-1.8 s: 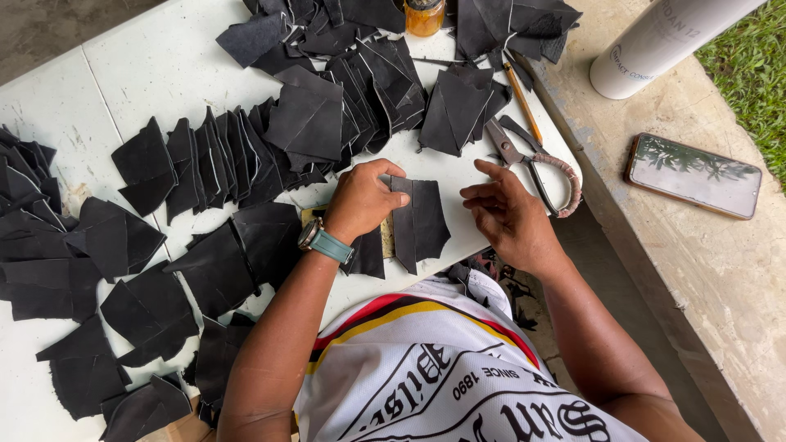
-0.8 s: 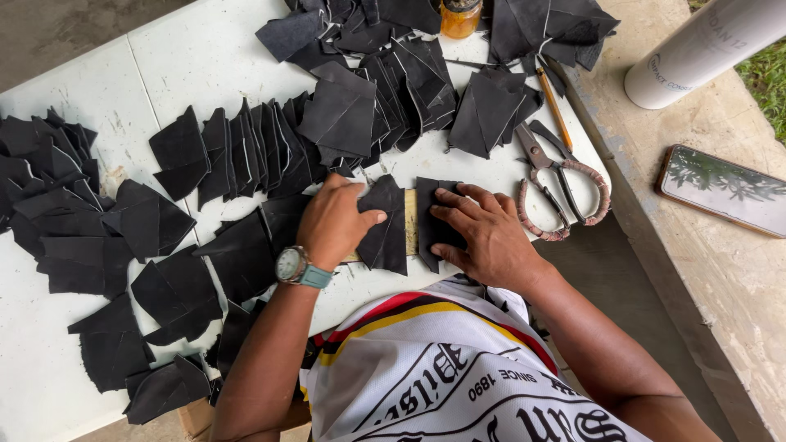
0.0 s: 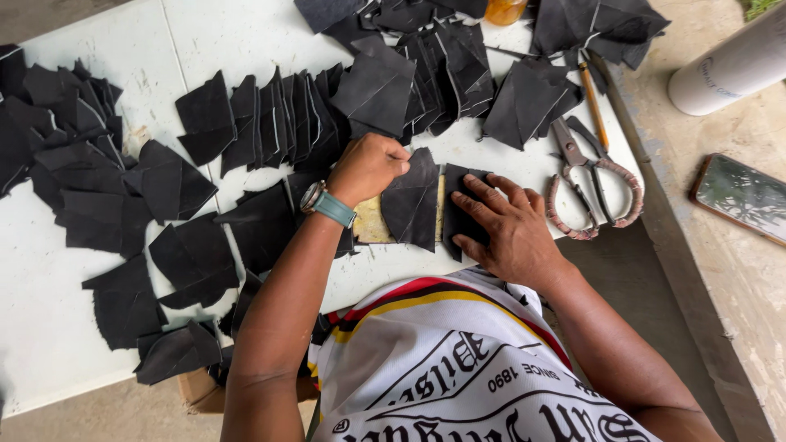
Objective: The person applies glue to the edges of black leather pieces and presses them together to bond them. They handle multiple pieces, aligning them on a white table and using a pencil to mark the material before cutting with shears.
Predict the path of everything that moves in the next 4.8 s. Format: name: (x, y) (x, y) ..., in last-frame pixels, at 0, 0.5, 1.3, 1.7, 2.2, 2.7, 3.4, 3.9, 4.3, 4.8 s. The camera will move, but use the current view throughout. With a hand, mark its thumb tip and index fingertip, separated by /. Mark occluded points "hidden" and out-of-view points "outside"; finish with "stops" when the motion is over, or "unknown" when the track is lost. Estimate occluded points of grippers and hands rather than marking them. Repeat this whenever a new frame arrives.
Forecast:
pointed black leather piece: (411, 201) (414, 199) (416, 200) (413, 197) (413, 197) (413, 197) (413, 197) (415, 194) (420, 196) (433, 203)
left hand: (407, 166)/(406, 156) (410, 166)/(410, 158) (413, 165)/(413, 155) (375, 145)/(379, 135) (356, 254)/(395, 241) (376, 252)/(418, 238) (409, 247)/(407, 214) (408, 248)/(409, 217) (417, 250)/(402, 202) (437, 196)/(436, 169)
right hand: (459, 244)/(457, 195) (458, 241)/(457, 194) (458, 242)/(457, 195) (457, 241)/(457, 194) (456, 240)/(455, 193) (455, 239)/(454, 192) (456, 237)/(455, 193) (455, 238)/(453, 194) (464, 207)/(482, 161) (465, 188)/(470, 170)

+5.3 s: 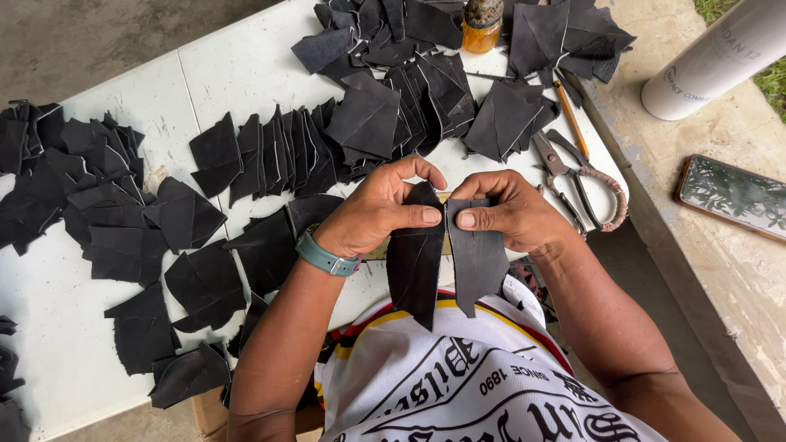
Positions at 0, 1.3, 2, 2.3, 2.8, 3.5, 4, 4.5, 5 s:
pointed black leather piece: (415, 254) (426, 195) (423, 175) (418, 172) (414, 168) (411, 174) (405, 166) (401, 160) (402, 167)
rectangular black leather piece: (476, 254) (481, 217) (486, 195) (481, 190) (474, 189) (476, 184) (470, 176) (467, 166) (467, 172)
left hand: (436, 218)/(442, 189) (428, 213)/(434, 184) (448, 189)/(441, 163) (444, 184)/(432, 167) (441, 180)/(420, 172) (431, 200)/(429, 181) (434, 195)/(423, 181) (433, 215)/(428, 181) (426, 212)/(423, 185)
right hand: (460, 218)/(456, 209) (479, 180)/(474, 157) (476, 194)/(472, 175) (468, 189)/(467, 174) (459, 188)/(460, 177) (461, 198)/(456, 178) (451, 196)/(453, 185) (459, 206)/(456, 187) (456, 211)/(455, 188)

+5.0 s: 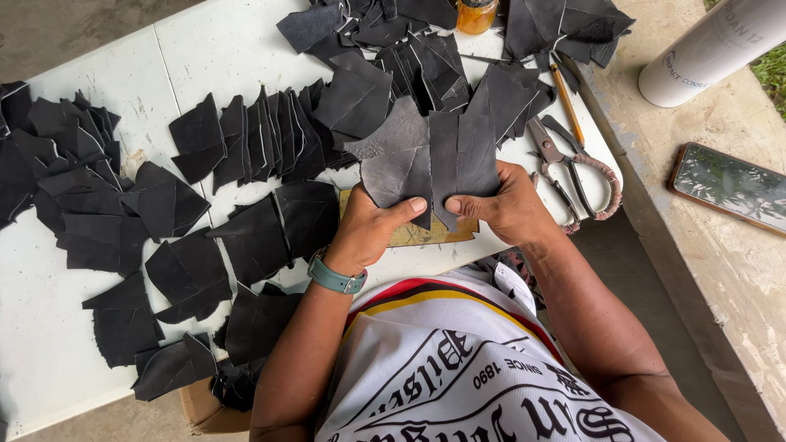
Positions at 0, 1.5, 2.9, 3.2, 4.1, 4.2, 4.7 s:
pointed black leather piece: (395, 157) (403, 178) (407, 179) (400, 189) (389, 193) (393, 186) (393, 186)
rectangular black leather piece: (462, 163) (464, 192) (472, 180) (452, 186) (437, 188) stops
left hand: (420, 204)/(417, 176) (428, 202)/(423, 181) (435, 218)/(430, 207) (424, 220)/(399, 192) (419, 234)/(411, 199) (421, 231)/(417, 198) (421, 229)/(419, 201)
right hand: (450, 204)/(450, 180) (444, 197)/(444, 182) (451, 218)/(457, 179) (440, 222)/(449, 180) (453, 244)/(457, 185) (442, 233)/(441, 179) (425, 206)/(423, 166)

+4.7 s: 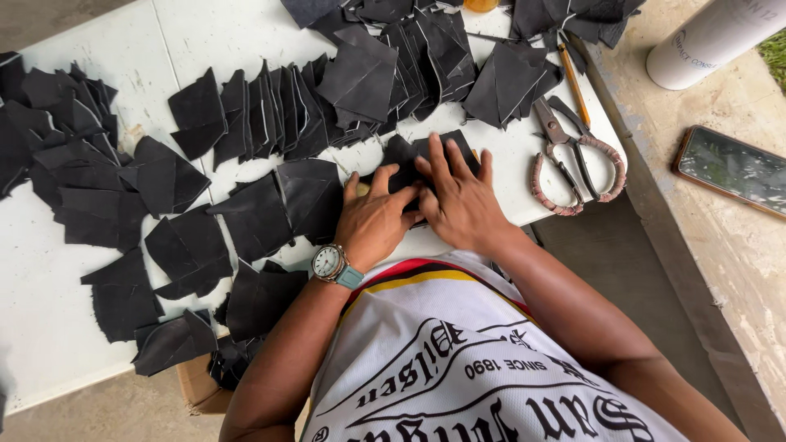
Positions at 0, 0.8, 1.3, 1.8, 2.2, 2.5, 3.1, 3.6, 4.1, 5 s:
left hand: (421, 215)/(420, 186) (420, 222)/(418, 192) (418, 219)/(416, 188) (419, 220)/(418, 190) (420, 218)/(416, 190) (418, 219)/(415, 186) (418, 219)/(414, 185) (420, 221)/(414, 187) (421, 218)/(413, 182) (402, 239)/(382, 178)
right hand: (427, 192)/(426, 150) (434, 219)/(437, 164) (443, 246)/(439, 188) (427, 204)/(436, 144) (429, 194)/(433, 135) (448, 248)/(443, 186) (447, 252)/(439, 189) (449, 246)/(444, 183) (463, 273)/(459, 229) (484, 215)/(497, 141)

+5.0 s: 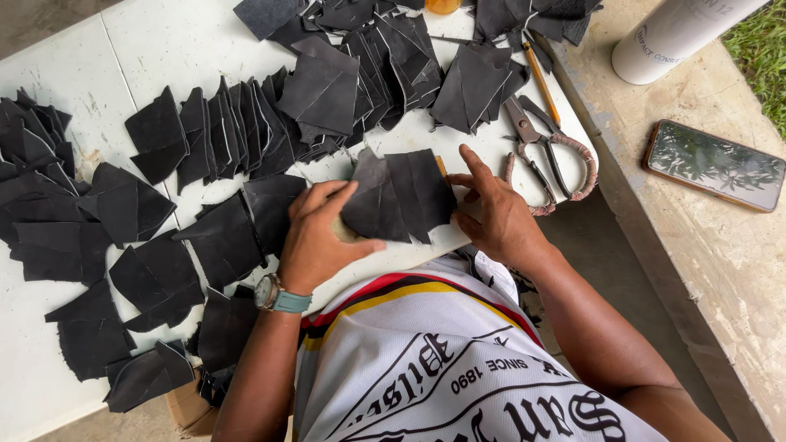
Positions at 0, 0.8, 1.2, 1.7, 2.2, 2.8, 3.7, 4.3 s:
left hand: (379, 248)/(354, 187) (356, 193)/(351, 170) (361, 197)/(354, 172) (309, 178)/(304, 166) (331, 221)/(323, 207) (374, 243)/(352, 197) (393, 250)/(356, 194) (353, 217)/(341, 197)
right hand: (459, 219)/(466, 144) (483, 213)/(474, 139) (479, 215)/(472, 142) (555, 130)/(568, 92) (549, 112)/(567, 80) (479, 193)/(463, 164) (482, 189)/(462, 149) (548, 111)/(562, 78)

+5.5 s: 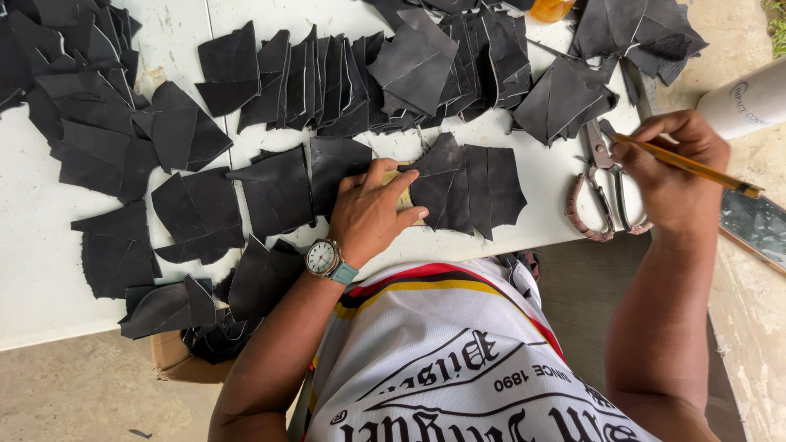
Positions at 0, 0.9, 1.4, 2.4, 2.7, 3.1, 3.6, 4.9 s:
yellow pencil: (688, 165) (658, 189) (636, 202) (600, 194) (597, 193) (576, 240) (476, 228) (502, 141)
left hand: (424, 215)/(413, 174) (374, 175)/(370, 153) (440, 245)/(428, 174) (436, 230)/(426, 160) (439, 233)/(428, 159) (400, 185)/(386, 138) (418, 213)/(410, 174) (424, 212)/(432, 182)
right hand: (625, 141)/(638, 143) (592, 170)/(608, 171) (583, 182)/(593, 177) (574, 169)/(564, 164) (572, 169)/(562, 163) (559, 200)/(543, 192) (453, 223)/(453, 178) (468, 155)/(467, 143)

